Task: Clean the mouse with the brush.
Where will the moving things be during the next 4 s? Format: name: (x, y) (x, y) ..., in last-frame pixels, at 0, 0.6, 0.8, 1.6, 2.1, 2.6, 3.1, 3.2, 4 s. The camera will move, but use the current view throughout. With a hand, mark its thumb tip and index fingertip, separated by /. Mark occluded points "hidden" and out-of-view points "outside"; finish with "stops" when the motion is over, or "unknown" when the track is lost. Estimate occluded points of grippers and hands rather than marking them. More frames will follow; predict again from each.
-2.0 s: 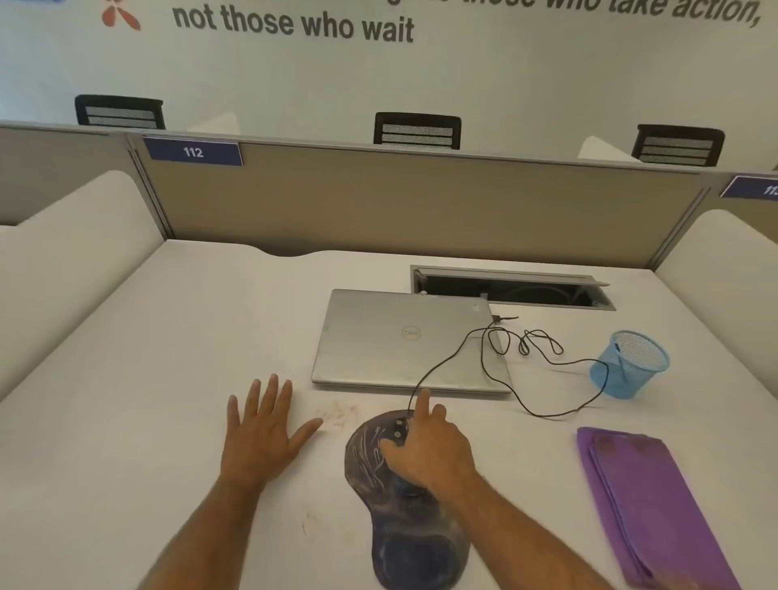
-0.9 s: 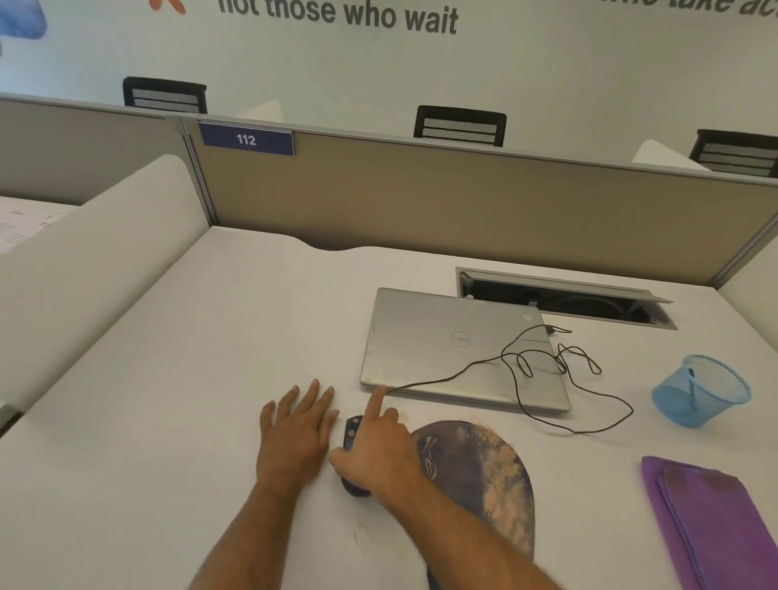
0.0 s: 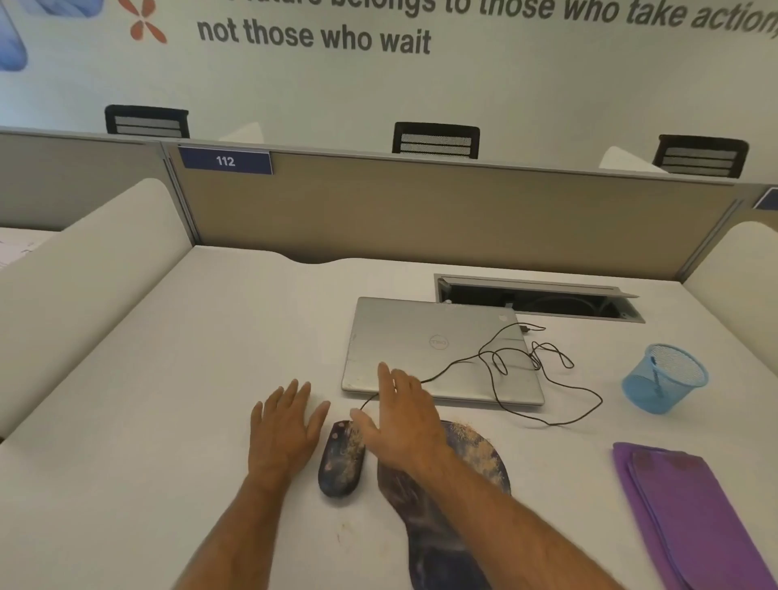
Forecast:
small blue cleaning brush: (656, 373) (656, 373) (656, 373) hidden hidden (664, 332) (585, 344) (556, 345) (410, 395)
left hand: (324, 404)/(305, 383) (501, 391)/(464, 344) (555, 404)/(517, 350) (602, 424)/(542, 370) (603, 434)/(543, 372) (601, 427)/(542, 373) (553, 410)/(513, 357) (535, 406)/(495, 352) (341, 447)/(331, 393)
right hand: (355, 406)/(385, 358) (507, 391)/(543, 348) (567, 391)/(607, 354) (645, 357)/(659, 363) (660, 355)/(671, 367) (673, 327)/(670, 325) (590, 336)/(582, 337) (564, 340)/(553, 340) (412, 392)/(404, 398)

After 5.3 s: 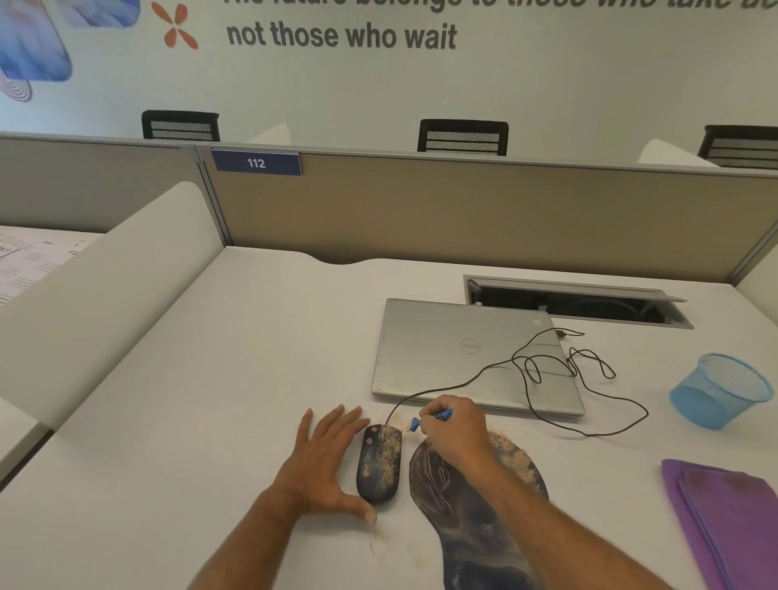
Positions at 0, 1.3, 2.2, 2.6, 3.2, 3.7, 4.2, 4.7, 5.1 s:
small blue cleaning brush: (429, 418) (419, 414) (426, 420) (424, 431) (424, 450) (423, 470) (433, 447) (417, 416) (423, 419)
right hand: (425, 420)/(419, 421) (414, 403)/(411, 418) (422, 409)/(414, 425) (420, 419)/(413, 435) (421, 435)/(415, 452) (415, 455)/(411, 476) (426, 434)/(419, 453) (413, 405)/(407, 418) (419, 407)/(411, 420)

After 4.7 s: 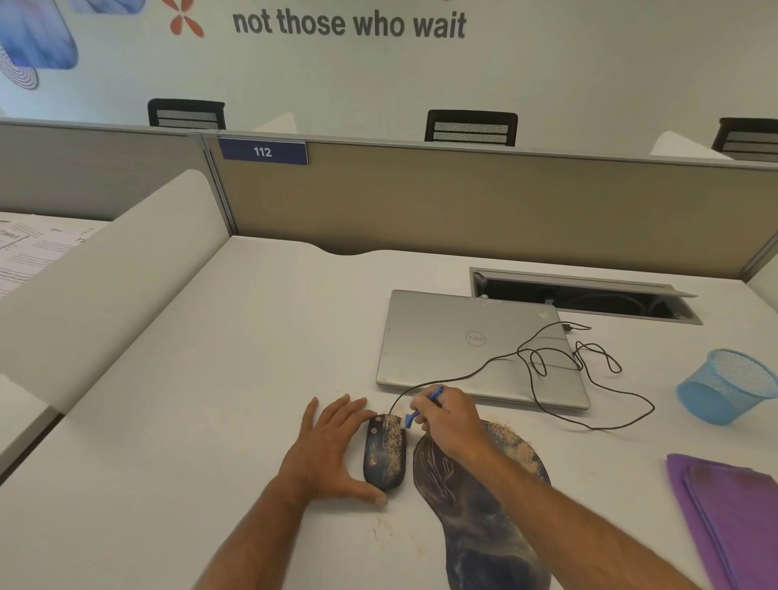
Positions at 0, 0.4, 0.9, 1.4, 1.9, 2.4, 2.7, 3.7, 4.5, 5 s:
small blue cleaning brush: (422, 406) (427, 409) (429, 418) (431, 437) (432, 445) (426, 473) (432, 458) (422, 395) (426, 417) (419, 428)
right hand: (418, 395)/(412, 407) (424, 397)/(415, 410) (423, 412)/(415, 427) (425, 423)/(418, 441) (426, 438)/(419, 457) (417, 464)/(413, 484) (422, 455)/(417, 473) (415, 391)/(408, 400) (421, 407)/(413, 420) (415, 418)/(409, 431)

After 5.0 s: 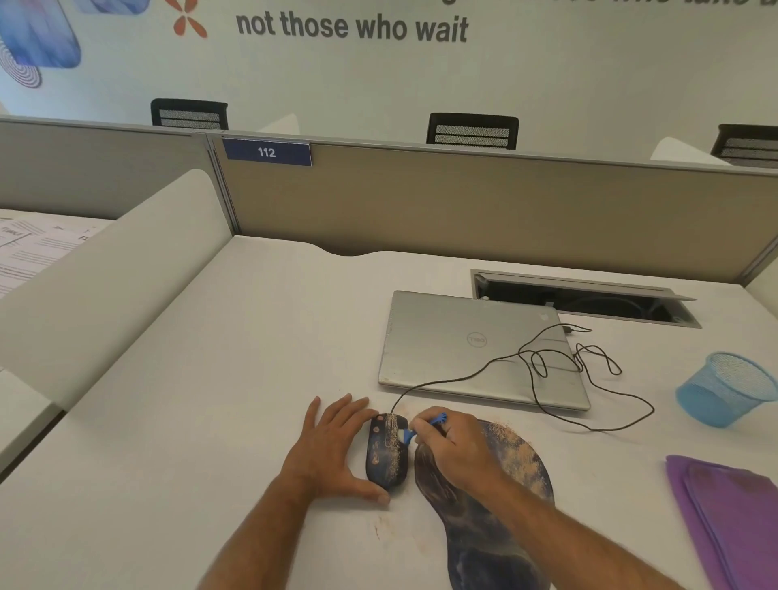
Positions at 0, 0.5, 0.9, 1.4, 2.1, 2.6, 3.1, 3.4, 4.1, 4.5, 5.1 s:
small blue cleaning brush: (422, 427) (427, 440) (425, 463) (429, 481) (420, 399) (417, 415) (421, 425) (431, 439) (428, 465) (424, 476) (411, 393)
right hand: (418, 418)/(412, 430) (422, 434)/(415, 443) (417, 460)/(409, 466) (418, 474)/(414, 486) (414, 389)/(407, 401) (411, 406)/(404, 419) (417, 419)/(411, 430) (426, 430)/(418, 439) (419, 461)/(413, 476) (415, 470)/(408, 483) (404, 393)/(404, 394)

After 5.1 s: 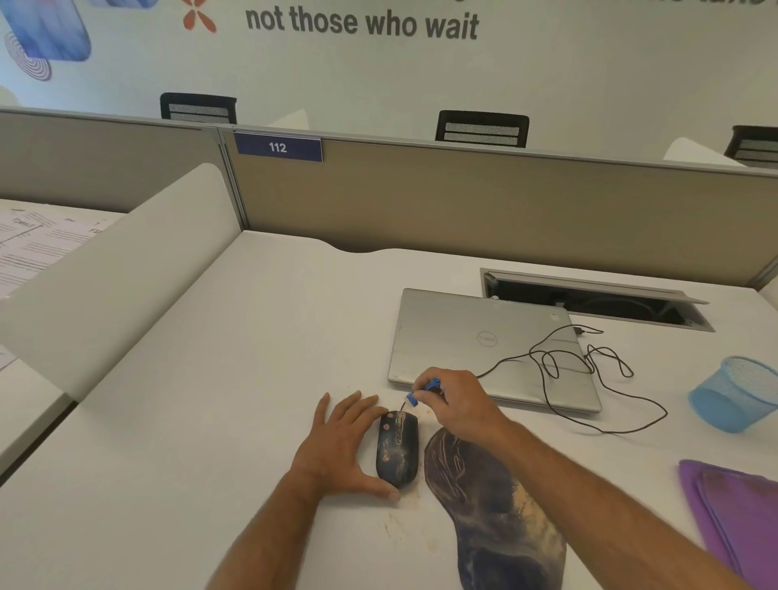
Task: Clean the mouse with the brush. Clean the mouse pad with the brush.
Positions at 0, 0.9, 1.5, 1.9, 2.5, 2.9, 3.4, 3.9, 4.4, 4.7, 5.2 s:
small blue cleaning brush: (423, 392) (416, 407) (416, 413) (423, 427) (405, 491) (405, 470) (422, 495) (424, 413) (426, 472) (415, 492) (506, 421)
left hand: (398, 495)/(386, 407) (398, 493)/(386, 406) (398, 495)/(385, 407) (398, 495)/(385, 406) (398, 495)/(385, 406) (398, 492)/(384, 406) (398, 496)/(385, 406) (397, 496)/(385, 408) (398, 495)/(386, 406) (399, 496)/(385, 406) (404, 463)/(384, 396)
right hand: (416, 391)/(415, 392) (407, 409)/(407, 406) (408, 411)/(407, 408) (415, 427)/(415, 426) (421, 496)/(413, 495) (415, 486)/(409, 481) (424, 499)/(418, 494) (418, 411)/(413, 408) (420, 473)/(413, 467) (427, 503)/(417, 498) (511, 417)/(509, 416)

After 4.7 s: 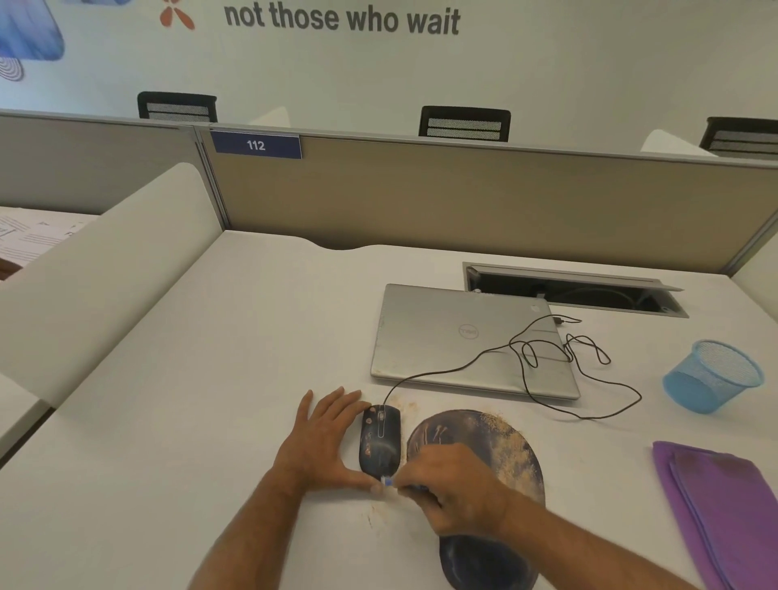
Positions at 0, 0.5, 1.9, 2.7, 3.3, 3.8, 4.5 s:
small blue cleaning brush: (395, 483) (483, 410) (496, 409) (497, 407) (511, 398) (512, 406) (504, 404)
left hand: (381, 488)/(367, 401) (385, 455)/(366, 391) (487, 447)/(459, 397) (487, 446)/(459, 397) (469, 430)/(463, 398) (470, 437)/(471, 391) (470, 437)/(471, 392)
right hand: (407, 493)/(397, 488) (487, 405)/(485, 405) (492, 391)/(491, 408) (492, 392)/(491, 409) (507, 385)/(503, 402) (506, 389)/(507, 411) (500, 390)/(501, 410)

